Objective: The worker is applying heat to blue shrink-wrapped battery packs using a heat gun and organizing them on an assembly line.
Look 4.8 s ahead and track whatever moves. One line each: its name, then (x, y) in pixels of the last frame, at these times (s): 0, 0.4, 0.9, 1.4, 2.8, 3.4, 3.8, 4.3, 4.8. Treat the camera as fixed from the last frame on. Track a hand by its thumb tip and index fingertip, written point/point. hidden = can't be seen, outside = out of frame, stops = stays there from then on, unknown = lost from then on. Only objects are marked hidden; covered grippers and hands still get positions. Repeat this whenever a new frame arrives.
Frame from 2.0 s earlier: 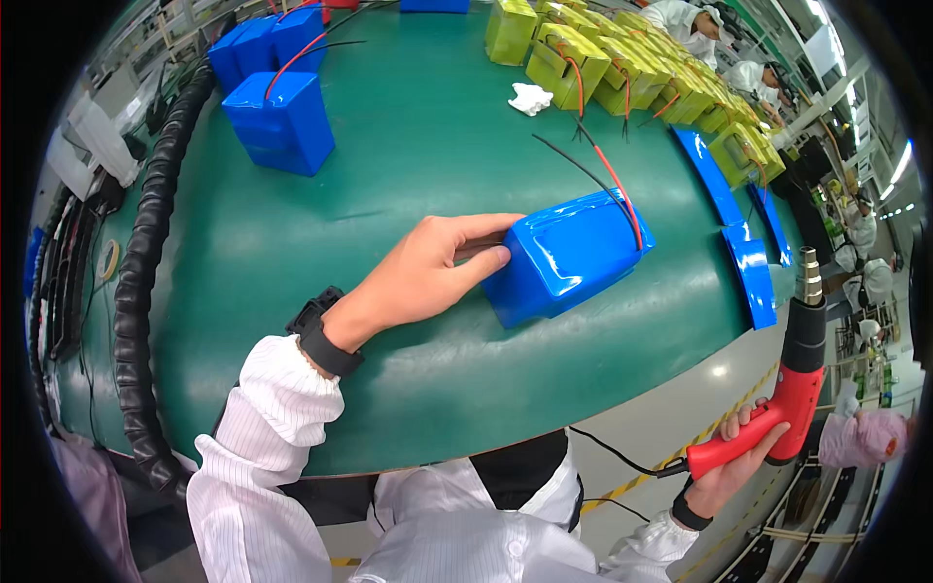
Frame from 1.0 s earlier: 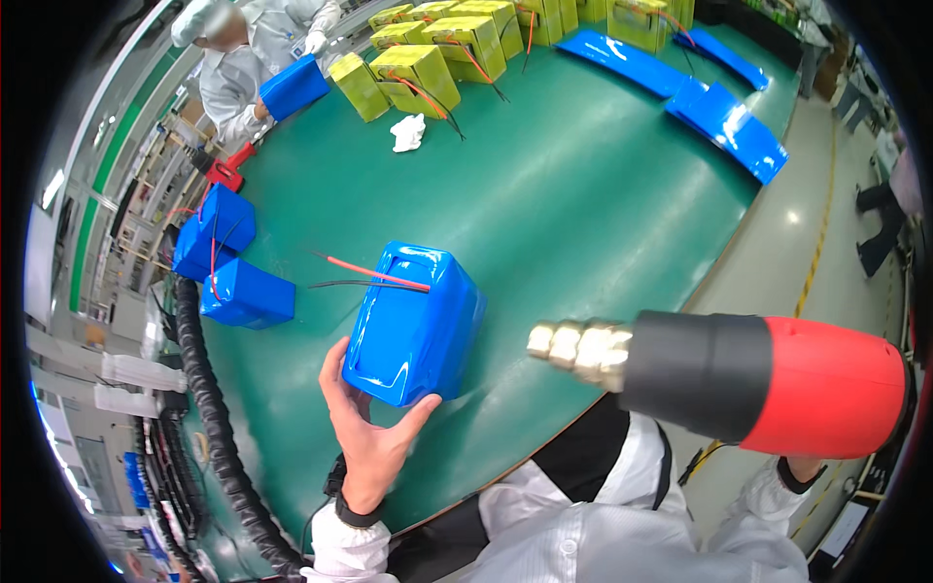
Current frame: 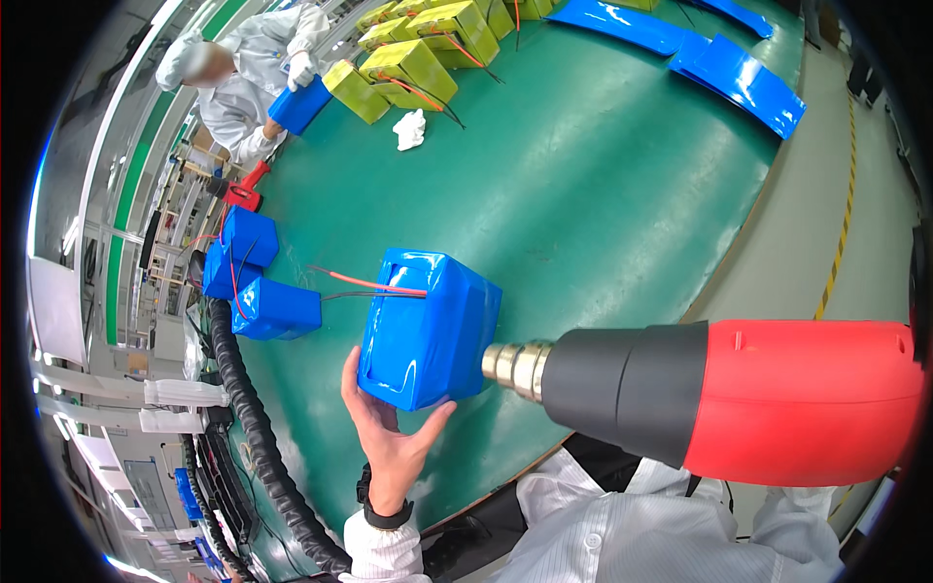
blue shrink-wrapped battery pack: (427, 329) (428, 329) (414, 328) (417, 318) (398, 352) (390, 350) (390, 349) (392, 349) (384, 352)
red and black heat gun: (714, 401) (760, 350) (848, 228) (810, 208) (775, 62) (649, 150) (627, 139) (571, 109) (646, 220)
left hand: (451, 408)/(354, 347) (456, 404)/(352, 345) (379, 384)/(333, 300) (397, 328)/(393, 321) (407, 424)/(371, 416) (327, 387)/(352, 379) (329, 384)/(351, 379) (331, 386)/(344, 380) (318, 394)/(336, 386)
right hand: (854, 391)/(818, 319) (873, 366)/(837, 302) (888, 315)/(845, 276) (872, 273)/(854, 240) (843, 70)/(825, 57) outside outside outside outside

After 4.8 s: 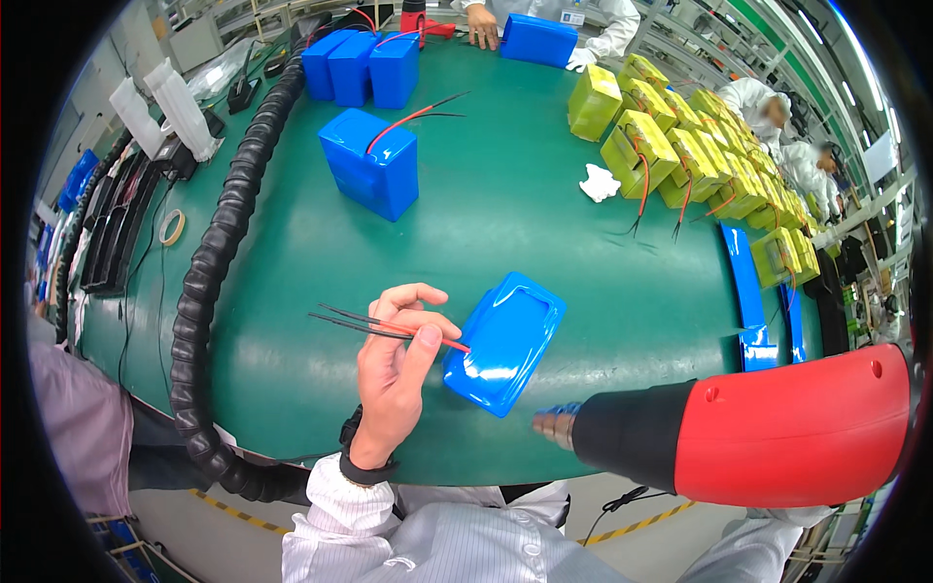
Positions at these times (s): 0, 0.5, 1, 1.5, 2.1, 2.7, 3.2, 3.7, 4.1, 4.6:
blue shrink-wrapped battery pack: (503, 344) (503, 343) (504, 342) (502, 341) (463, 326) (463, 325) (463, 325) (461, 326) (412, 323) (408, 326)
red and black heat gun: (714, 436) (726, 430) (752, 337) (746, 318) (723, 354) (716, 352) (723, 327) (723, 315) (736, 303) (720, 312)
left hand: (433, 331)/(448, 336) (432, 331)/(451, 336) (440, 334)/(454, 336) (515, 399)/(498, 373) (419, 363)/(413, 336) (438, 393)/(440, 397) (503, 394)/(535, 358) (500, 378)/(528, 353) (410, 404)/(434, 386) (415, 384)/(365, 331)
right hand: (812, 377)/(806, 353) (815, 383)/(808, 360) (812, 385)/(800, 368) (781, 401)/(797, 350) (791, 382)/(802, 352) (786, 377)/(794, 349) (783, 379)/(789, 355) (783, 368)/(784, 359) (790, 367)/(784, 360) (743, 349)/(703, 348)

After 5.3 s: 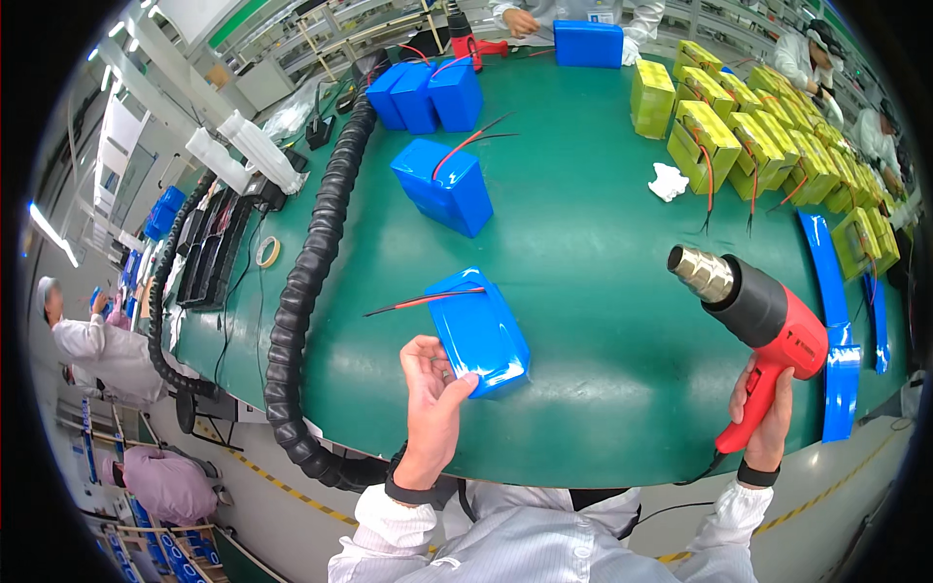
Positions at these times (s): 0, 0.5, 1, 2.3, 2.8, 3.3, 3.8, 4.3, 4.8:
blue shrink-wrapped battery pack: (478, 334) (474, 335) (472, 334) (473, 333) (477, 333) (475, 378) (563, 371) (598, 376) (592, 377)
red and black heat gun: (780, 326) (776, 333) (772, 335) (782, 338) (788, 342) (794, 345) (820, 343) (864, 381) (789, 419)
left hand: (471, 375)/(432, 338) (476, 371)/(425, 339) (473, 353)/(432, 326) (497, 392)/(492, 364) (432, 296)/(443, 269) (447, 401)/(412, 368) (537, 419)/(521, 347) (568, 406)/(578, 389) (532, 390)/(531, 402)
right hand: (796, 362)/(756, 359) (796, 369)/(754, 370) (791, 371)/(752, 367) (795, 373)/(755, 369) (800, 380)/(760, 373) (809, 388)/(772, 380) (827, 395)/(798, 374) (865, 433)/(845, 410) (814, 469)/(811, 435)

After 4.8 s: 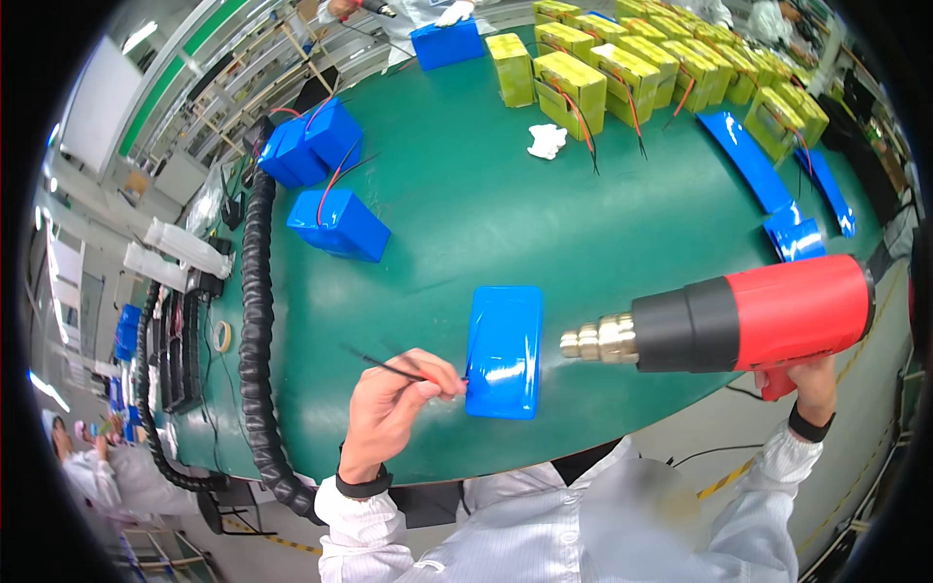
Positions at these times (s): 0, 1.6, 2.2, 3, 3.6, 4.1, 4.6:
red and black heat gun: (746, 321) (700, 365) (704, 415) (704, 388) (714, 368) (697, 420) (721, 249)
left hand: (437, 381)/(445, 392) (385, 382)/(392, 397) (380, 380)/(391, 393) (380, 379)/(393, 391) (377, 383)/(391, 395) (372, 382)/(387, 395) (425, 370)/(440, 374)
right hand: (796, 363)/(782, 327) (748, 398)/(751, 362) (752, 438)/(762, 402) (744, 429)/(752, 401) (764, 406)/(771, 384) (790, 406)/(789, 373) (752, 269)/(709, 297)

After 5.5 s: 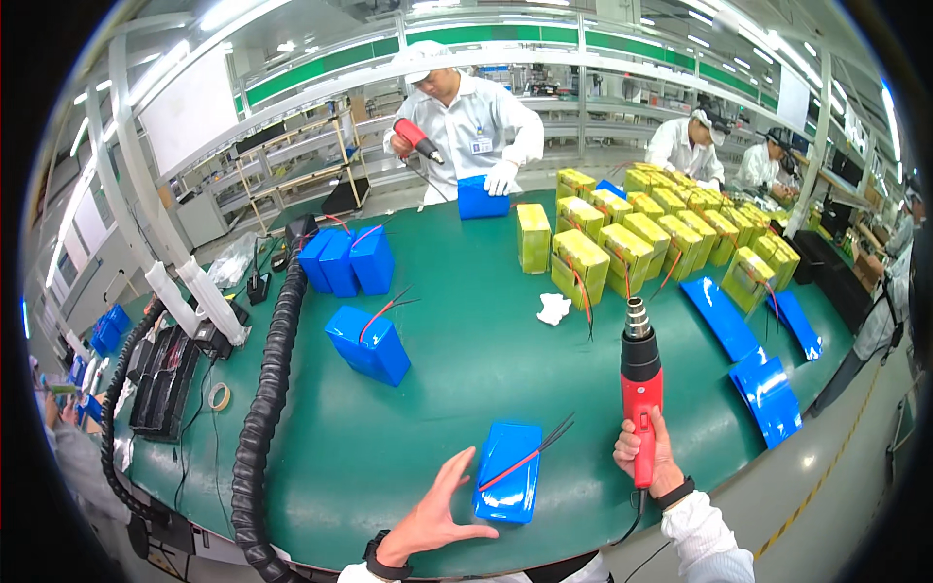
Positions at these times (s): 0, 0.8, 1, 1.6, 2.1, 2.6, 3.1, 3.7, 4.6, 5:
blue shrink-wrapped battery pack: (509, 471) (508, 471) (507, 471) (532, 458) (515, 433) (513, 417) (515, 391) (499, 383) (459, 397) (459, 397)
red and black heat gun: (641, 394) (647, 396) (652, 403) (652, 400) (638, 392) (645, 382) (664, 380) stops
left hand: (499, 532)/(474, 449) (505, 527)/(483, 436) (507, 524)/(483, 437) (559, 499)/(482, 439) (539, 461)/(465, 418) (529, 427)/(474, 398) (545, 432)/(485, 382) (497, 394)/(498, 380) (450, 402)/(448, 394) (448, 398)/(449, 389)
right hand: (658, 403)/(635, 429) (662, 411)/(632, 438) (667, 418)/(633, 445) (666, 411)/(644, 436) (645, 414)/(628, 424) (652, 405)/(631, 419) (563, 430)/(590, 393) (528, 387)/(538, 346) (471, 393)/(467, 353) (474, 392)/(466, 353)

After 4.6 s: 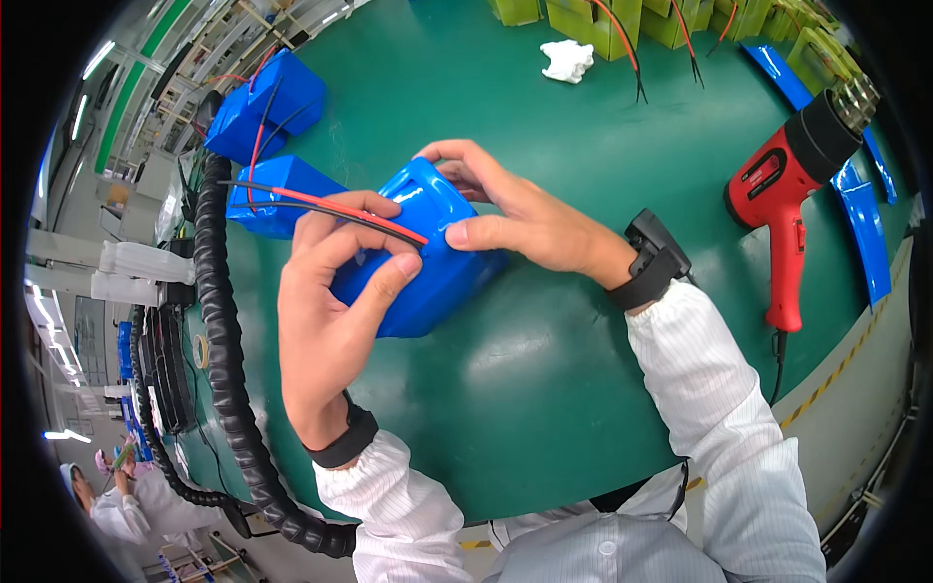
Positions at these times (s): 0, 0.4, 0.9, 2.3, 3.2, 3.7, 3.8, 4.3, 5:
blue shrink-wrapped battery pack: (420, 255) (418, 257) (415, 254) (390, 333) (430, 330) (445, 328) (449, 331) (458, 323) (459, 325)
left hand: (408, 269)/(401, 253) (399, 265)/(399, 245) (414, 275)/(406, 252) (471, 432)/(455, 379) (372, 271)/(367, 229) (405, 262)/(406, 245) (407, 261)/(408, 244) (410, 248)/(417, 241) (414, 247)/(422, 243)
right hand: (444, 240)/(425, 161) (446, 238)/(423, 162) (446, 218)/(423, 144) (419, 265)/(380, 259) (392, 277)/(443, 264) (436, 258)/(462, 259) (443, 255)/(470, 261) (450, 242)/(475, 259) (454, 245)/(484, 257)

